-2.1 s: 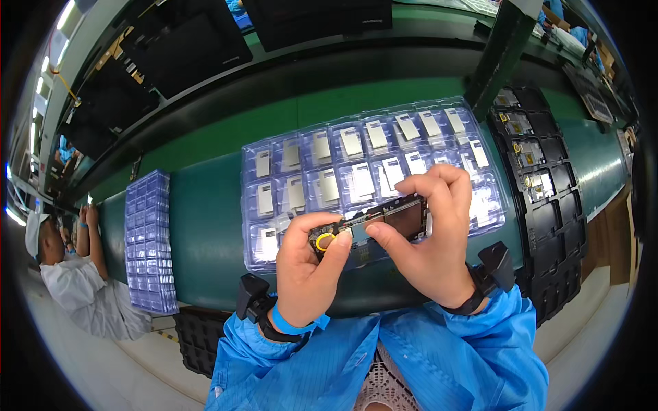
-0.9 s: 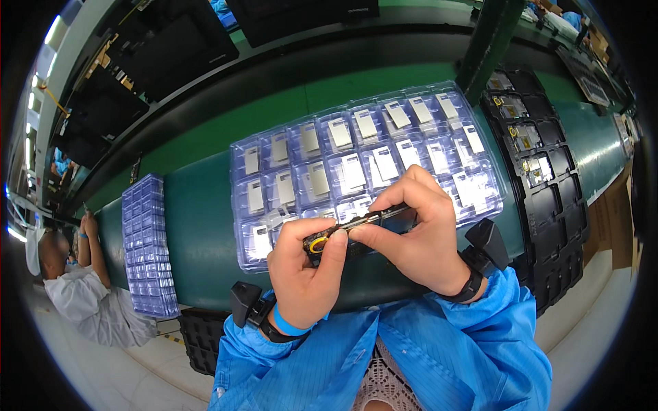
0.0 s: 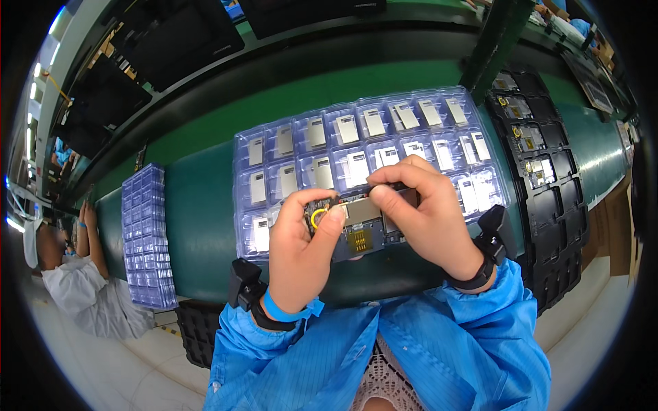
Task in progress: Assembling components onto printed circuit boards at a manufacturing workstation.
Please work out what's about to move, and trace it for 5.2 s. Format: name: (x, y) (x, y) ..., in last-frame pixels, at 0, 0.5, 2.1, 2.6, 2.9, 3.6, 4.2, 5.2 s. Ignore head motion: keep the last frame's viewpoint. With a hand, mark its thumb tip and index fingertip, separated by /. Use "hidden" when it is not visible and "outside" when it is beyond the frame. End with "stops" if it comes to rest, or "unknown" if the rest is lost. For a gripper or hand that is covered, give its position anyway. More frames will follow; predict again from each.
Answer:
circuit board with yellow ring: (360, 218) (360, 218) (355, 225) (355, 225) (355, 226) (356, 222) (364, 226) (435, 138)
metal shield cover: (359, 211) (355, 207) (355, 214) (353, 217) (353, 217) (351, 216) (358, 227) (442, 127)
left hand: (339, 213)/(333, 198) (333, 203)/(335, 190) (338, 216)/(333, 204) (336, 215)/(332, 203) (335, 213)/(332, 203) (339, 216)/(334, 203) (347, 235)/(338, 225) (181, 145)/(179, 139)
right hand: (376, 196)/(375, 185) (379, 202)/(376, 182) (363, 218)/(367, 195) (369, 202)/(366, 194) (372, 198)/(368, 195) (368, 211)/(370, 199) (369, 232)/(376, 218) (487, 147)/(479, 127)

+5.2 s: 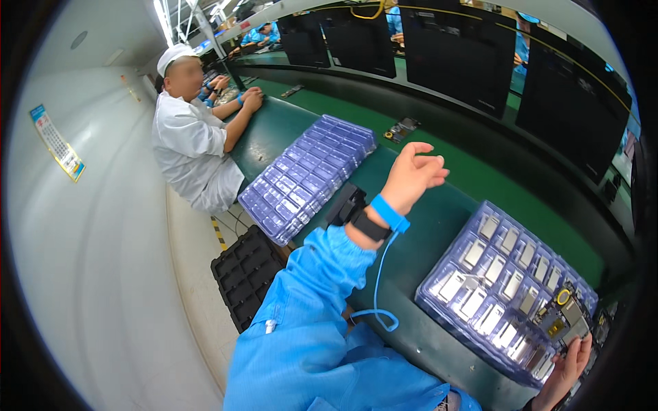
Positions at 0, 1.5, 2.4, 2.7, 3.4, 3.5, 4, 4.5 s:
circuit board with yellow ring: (402, 129) (393, 84) (439, 159) (482, 242) (511, 299) stops
metal shield cover: hidden hidden hidden (556, 370) (568, 366) (568, 357) (556, 342) (556, 333)
left hand: (443, 160)/(434, 149) (380, 95)/(387, 96) (412, 175)/(421, 151) (466, 258)/(469, 210) (486, 304)/(501, 264) (487, 307)/(502, 267) stops

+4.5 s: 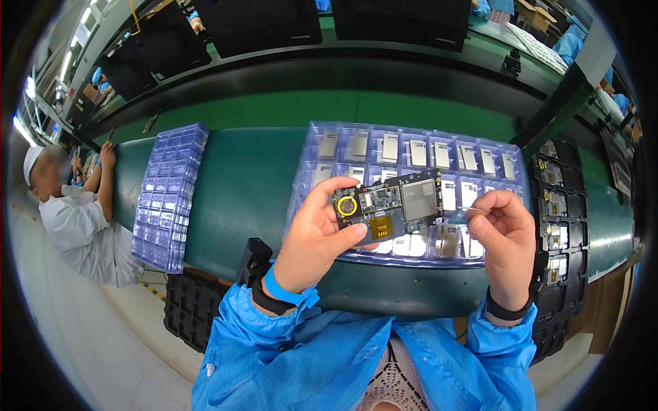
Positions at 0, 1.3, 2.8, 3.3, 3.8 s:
circuit board with yellow ring: (389, 208) (397, 213) hidden (398, 222) (392, 225)
metal shield cover: (477, 210) (446, 213) (402, 216) (397, 217) (388, 218)
right hand: (471, 222)/(476, 201) (453, 218)/(460, 203) (417, 215)/(418, 205) (412, 219)/(416, 210) (404, 226)/(415, 218)

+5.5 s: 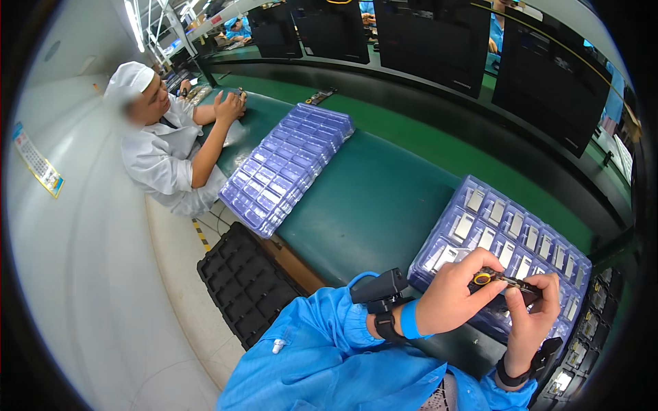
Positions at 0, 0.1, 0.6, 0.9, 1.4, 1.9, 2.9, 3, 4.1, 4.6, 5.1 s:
circuit board with yellow ring: (506, 284) (506, 283) (504, 290) (503, 276) (497, 280) (495, 282) (485, 266) (485, 267) (480, 265) (489, 269) (491, 269)
metal shield cover: (505, 279) (505, 280) (504, 284) (503, 271) (500, 276) (498, 276) (490, 259) (486, 258) (481, 257) (493, 259) (495, 259)
left hand: (499, 285)/(495, 269) (499, 287)/(498, 271) (500, 290)/(497, 275) (495, 281)/(492, 264) (486, 284)/(488, 255) (483, 282)/(485, 256) (461, 275)/(471, 233) (460, 273)/(470, 231) (457, 273)/(467, 233) (464, 276)/(477, 232) unknown
right hand: (510, 289)/(524, 288) (511, 287)/(526, 288) (511, 291)/(522, 294) (515, 286)/(533, 276) (506, 286)/(526, 271) (504, 284)/(523, 274) (496, 268)/(514, 254) (495, 267)/(512, 253) (491, 266)/(507, 253) (500, 267)/(517, 253) (501, 267)/(518, 253)

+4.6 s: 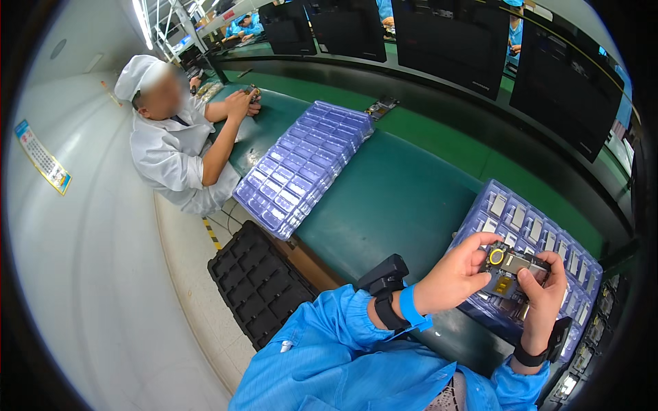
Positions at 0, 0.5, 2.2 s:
circuit board with yellow ring: (512, 273) (512, 273) (523, 291)
metal shield cover: (516, 264) (517, 264) (525, 282)
right hand: (522, 271)/(538, 258) (522, 272)/(538, 258) (530, 293)/(544, 281)

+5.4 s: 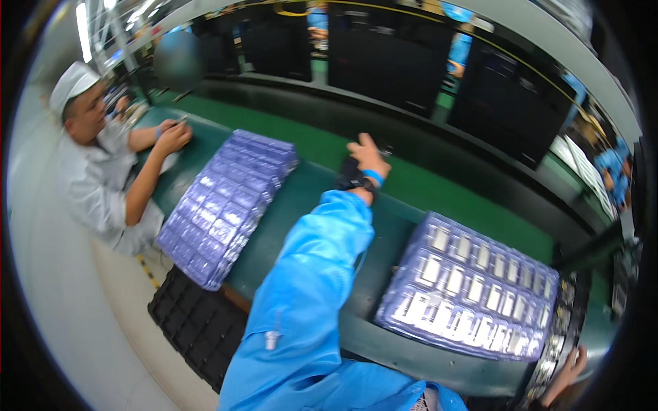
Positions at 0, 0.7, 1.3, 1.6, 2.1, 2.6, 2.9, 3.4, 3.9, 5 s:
circuit board with yellow ring: (380, 152) (418, 282) (383, 300) (374, 288) (395, 267) stops
left hand: (383, 167)/(365, 140) (377, 290)/(383, 216) (364, 313)/(332, 230) (366, 305)/(353, 238) (383, 287)/(404, 221) (383, 291)/(400, 222) (383, 291)/(398, 222) (382, 291)/(397, 224) (382, 293)/(398, 224) (380, 288)/(400, 225)
right hand: (574, 356)/(581, 352) (458, 289)/(467, 256) (427, 281)/(419, 275) (426, 276)/(425, 265) (450, 273)/(446, 265) (453, 273)/(450, 271) (453, 272)/(448, 269) (451, 273)/(448, 268) stops

